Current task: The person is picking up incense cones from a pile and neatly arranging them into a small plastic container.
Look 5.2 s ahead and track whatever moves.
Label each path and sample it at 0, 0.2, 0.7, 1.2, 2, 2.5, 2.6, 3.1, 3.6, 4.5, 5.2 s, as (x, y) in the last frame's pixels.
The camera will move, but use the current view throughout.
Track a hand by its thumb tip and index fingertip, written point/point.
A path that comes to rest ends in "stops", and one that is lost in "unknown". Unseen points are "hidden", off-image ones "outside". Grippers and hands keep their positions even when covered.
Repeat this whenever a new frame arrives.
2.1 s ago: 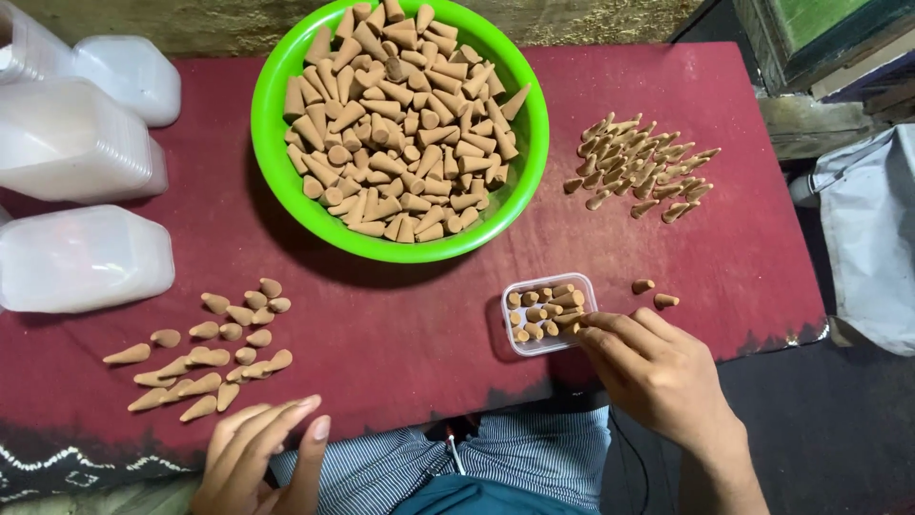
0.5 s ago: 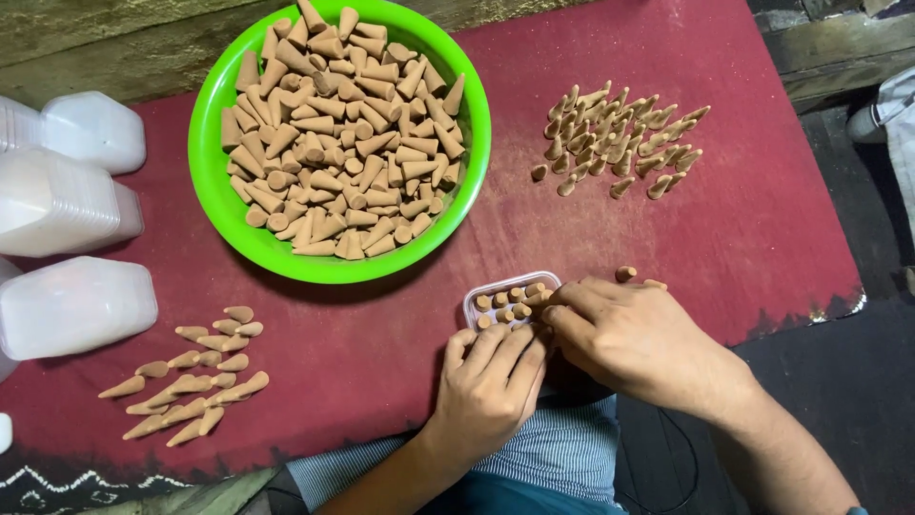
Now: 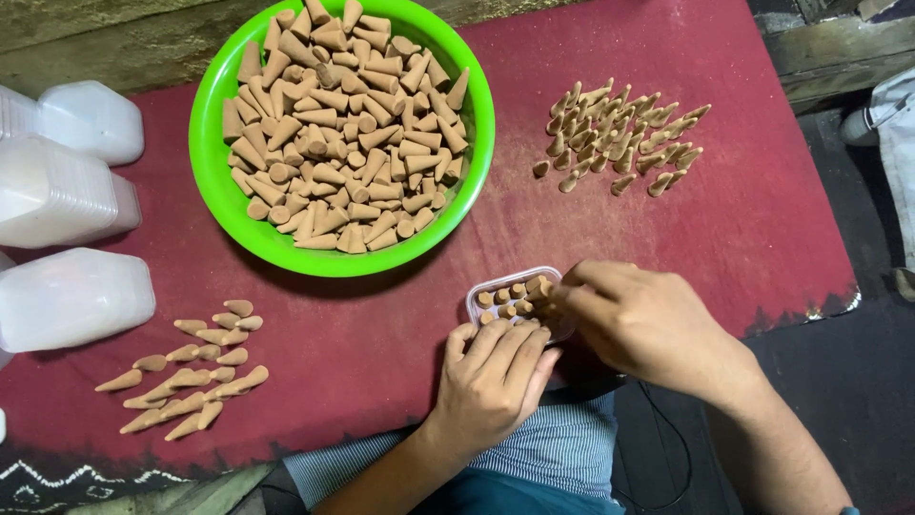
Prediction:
left hand: (553, 346)/(545, 331) (555, 350)/(541, 336) (474, 377)/(461, 367) (335, 403)/(333, 400) (319, 407)/(317, 406) (336, 400)/(333, 402) (332, 400)/(331, 402) (286, 407)/(284, 406) (242, 419)/(237, 420) (200, 430)/(194, 429) (199, 424)/(200, 419)
right hand: (568, 314)/(559, 294) (557, 308)/(558, 278) (531, 304)/(544, 287) (540, 312)/(550, 291) (535, 336)/(519, 314) (547, 337)/(560, 325) (549, 337)/(554, 322) (540, 353)/(552, 325) (541, 347)/(533, 316) (532, 359)/(541, 322) (532, 349)/(549, 321)

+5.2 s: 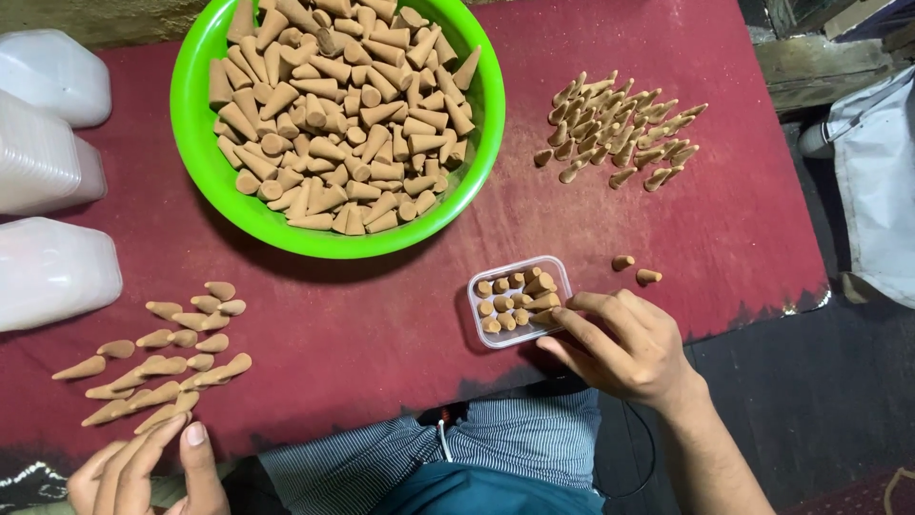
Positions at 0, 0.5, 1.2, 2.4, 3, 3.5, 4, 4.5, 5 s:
tan incense cone: (236, 365) (236, 365) hidden (580, 329) (541, 301) (542, 309) (546, 313) (539, 315) hidden
left hand: (178, 417)/(178, 412) (111, 435)/(97, 435) (207, 393)/(218, 370) (522, 321)/(563, 303) (542, 285)/(549, 280) (543, 290)/(536, 290) (547, 359)/(540, 297) (529, 338)/(532, 304) (517, 328)/(522, 305)
right hand: (537, 338)/(557, 310) (564, 374)/(560, 365) (452, 437)/(455, 427) (584, 342)/(609, 332) (551, 323)/(547, 310) (544, 334)/(546, 328) (556, 343)/(550, 331) (582, 290)/(574, 281) (566, 290)/(553, 299)

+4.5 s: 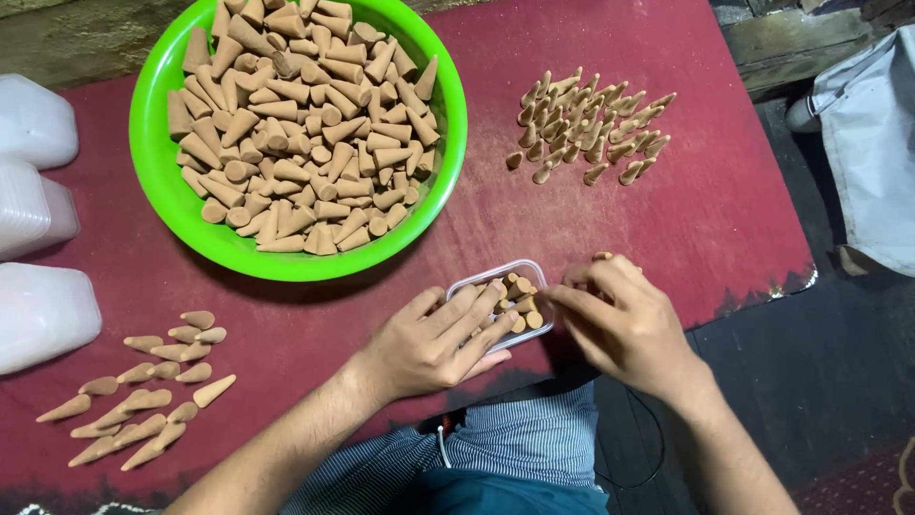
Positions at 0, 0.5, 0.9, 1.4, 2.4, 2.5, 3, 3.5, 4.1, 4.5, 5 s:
left hand: (509, 349)/(510, 314) (496, 340)/(500, 316) (492, 340)/(496, 316) (491, 341)/(497, 313) (492, 336)/(498, 306) (493, 336)/(498, 306) (495, 337)/(502, 305) (493, 338)/(500, 306) (495, 337)/(500, 305) (502, 341)/(503, 303) (509, 352)/(507, 302)
right hand: (559, 296)/(550, 288) (545, 296)/(533, 306) (539, 299)/(548, 307) (537, 318)/(551, 310) (529, 307)/(516, 309) (536, 308)/(530, 309) (528, 292)/(534, 281) (516, 307)/(527, 303) (532, 288)/(537, 291) (544, 282)/(533, 279) (541, 297)/(529, 288)

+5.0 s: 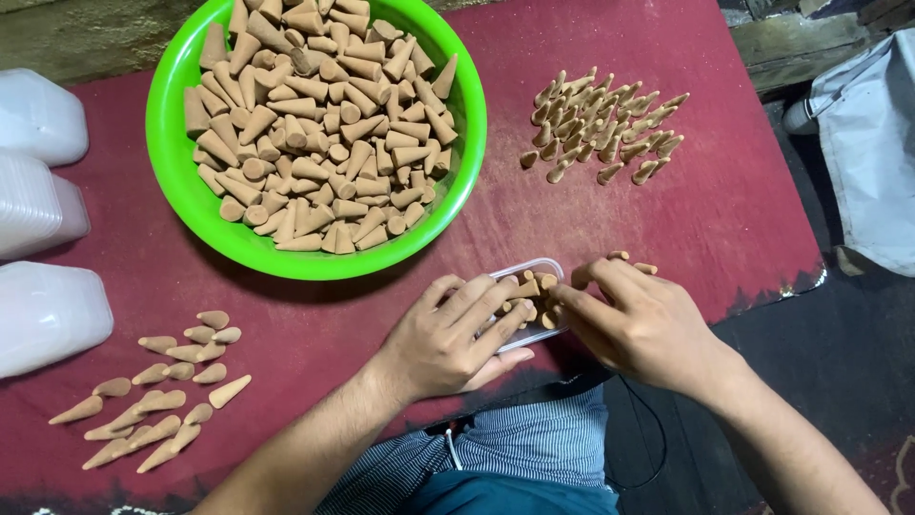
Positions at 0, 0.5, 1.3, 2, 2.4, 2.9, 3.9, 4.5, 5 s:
left hand: (532, 352)/(529, 303) (541, 378)/(528, 290) (546, 395)/(531, 294) (519, 322)/(508, 321) (523, 325)/(525, 308) (554, 350)/(536, 302) (564, 353)/(559, 313) (549, 360)/(530, 308) (503, 359)/(490, 334)
right hand: (563, 298)/(551, 288) (564, 306)/(554, 292) (575, 295)/(559, 287) (581, 305)/(558, 280) (559, 344)/(549, 323) (569, 350)/(554, 335) (566, 315)/(554, 299) (563, 286)/(558, 274) (550, 300)/(550, 271)

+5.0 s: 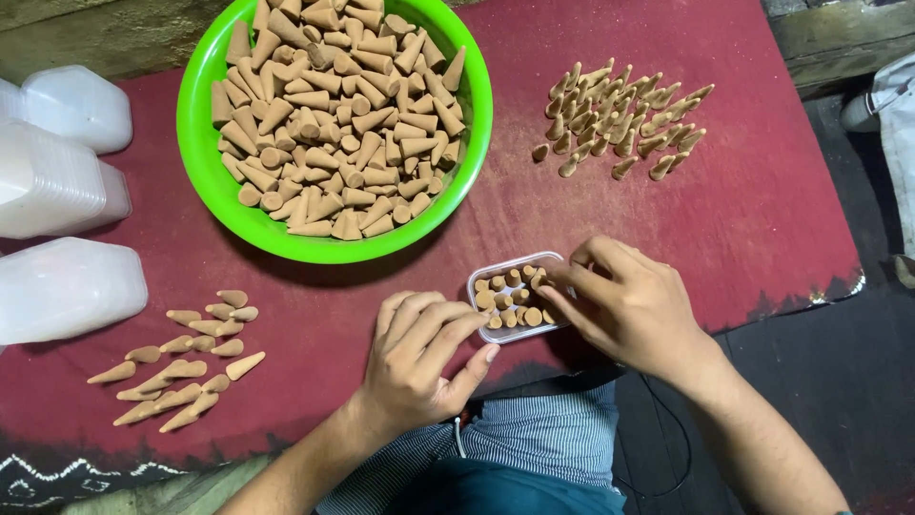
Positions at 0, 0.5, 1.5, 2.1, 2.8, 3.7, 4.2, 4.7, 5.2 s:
tan incense cone: hidden hidden hidden hidden hidden (327, 427) (583, 323) (574, 281) (552, 278)
left hand: (491, 345)/(481, 320) (495, 340)/(486, 301) (464, 399)/(444, 337) (312, 420)/(295, 385) (216, 425)/(210, 415) (321, 432)/(344, 437) (520, 334)/(520, 307) (546, 262)/(541, 258) (544, 259)/(545, 258)
right hand: (546, 290)/(547, 261) (543, 280)/(554, 277) (548, 288)/(574, 275) (547, 295)/(542, 266) (561, 311)/(545, 293) (460, 435)/(463, 399) (599, 327)/(616, 317) (566, 286)/(565, 284) (559, 282)/(559, 282)

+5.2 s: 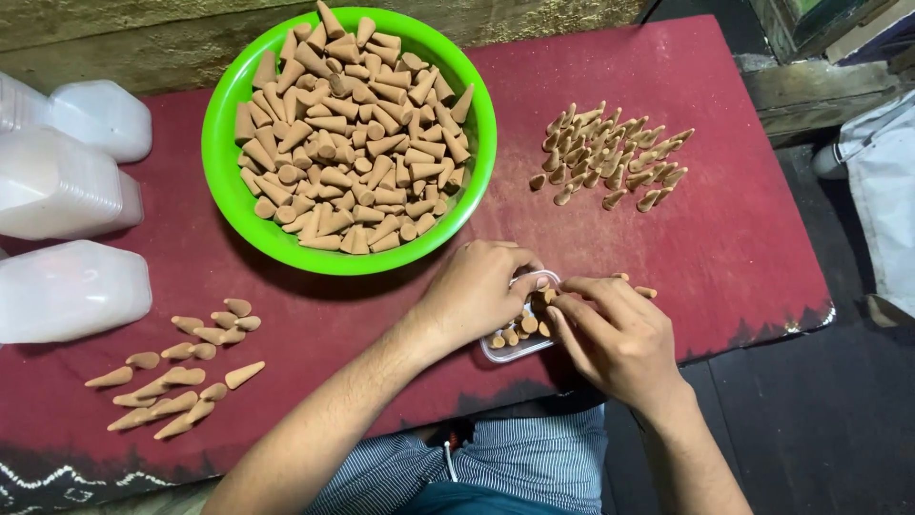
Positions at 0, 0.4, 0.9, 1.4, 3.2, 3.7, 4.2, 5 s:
tan incense cone: (550, 296) (533, 306) (533, 306) (533, 306) hidden hidden hidden hidden
tan incense cone: hidden hidden hidden hidden hidden (348, 384) (489, 334) (544, 312)
tan incense cone: hidden hidden hidden hidden hidden (319, 377) (481, 310) (418, 300)
left hand: (542, 280)/(542, 280) (522, 280)/(531, 260) (411, 402)/(411, 387) (407, 407)/(400, 401) (187, 417)/(189, 399) (342, 386)/(350, 386) (481, 337)/(475, 308) (435, 329)/(434, 317)
right hand: (556, 302)/(556, 302) (570, 316)/(562, 306) (514, 362)/(523, 331) (550, 351)/(552, 328) (603, 305)/(599, 285) (473, 407)/(475, 377) (487, 350)/(497, 321) (548, 333)/(552, 315)

